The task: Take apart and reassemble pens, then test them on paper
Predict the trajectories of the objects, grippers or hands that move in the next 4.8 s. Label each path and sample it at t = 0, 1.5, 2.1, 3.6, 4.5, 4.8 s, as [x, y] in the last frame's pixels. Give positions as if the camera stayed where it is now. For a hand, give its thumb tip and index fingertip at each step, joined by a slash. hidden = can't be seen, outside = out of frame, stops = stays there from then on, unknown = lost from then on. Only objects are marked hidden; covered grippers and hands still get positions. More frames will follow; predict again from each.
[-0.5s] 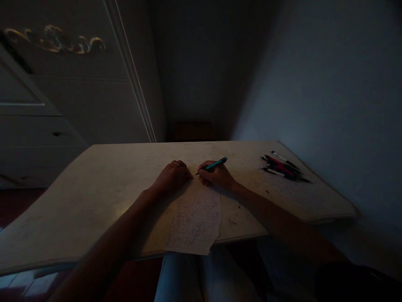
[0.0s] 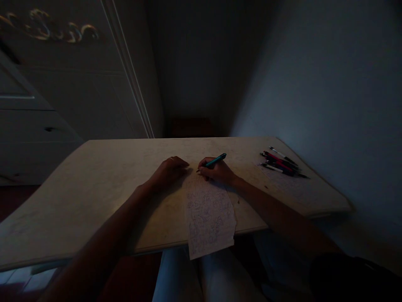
teal pen: [212, 163] [221, 155] [212, 164] [217, 160] stops
left hand: [187, 170]/[190, 168] [187, 172]/[192, 169] [190, 179]/[194, 177] stops
right hand: [199, 170]/[200, 170] [206, 157]/[207, 156] [199, 166]/[199, 168] [203, 165]/[204, 167] stops

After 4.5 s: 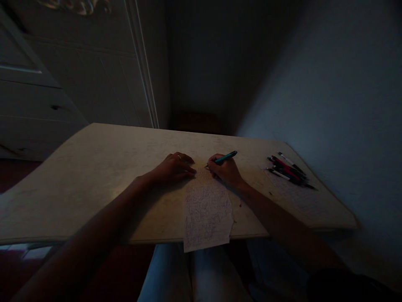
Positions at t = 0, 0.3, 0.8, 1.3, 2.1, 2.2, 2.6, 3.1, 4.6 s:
teal pen: [221, 160] [221, 161] [224, 159] [222, 161] [224, 160] [225, 159] [226, 158] [225, 158] [233, 155]
right hand: [207, 163]/[209, 166] [207, 163]/[208, 166] [210, 162]/[211, 165] [208, 164]/[209, 166] [210, 163]/[211, 166] [211, 162]/[212, 165] [212, 162]/[212, 166] [213, 162]/[214, 166] [218, 158]/[219, 162]

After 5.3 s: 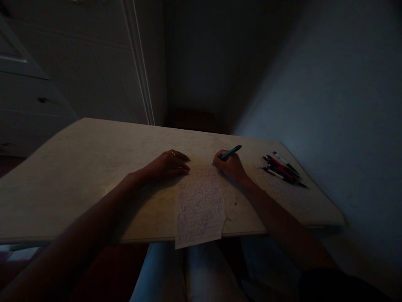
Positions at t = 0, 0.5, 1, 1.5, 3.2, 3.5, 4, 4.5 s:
teal pen: [227, 155] [228, 155] [230, 154] [237, 151] [219, 149] [224, 144] [214, 156] [216, 159]
left hand: [187, 172]/[189, 171] [187, 172]/[190, 171] [187, 172]/[190, 171] [187, 172]/[190, 171] [180, 157]/[180, 157] stops
right hand: [214, 160]/[215, 163] [216, 159]/[216, 163] [217, 159]/[218, 162] [221, 153]/[222, 158] [221, 148]/[223, 137] [222, 147]/[220, 140] [212, 154]/[210, 148] [213, 160]/[209, 158]

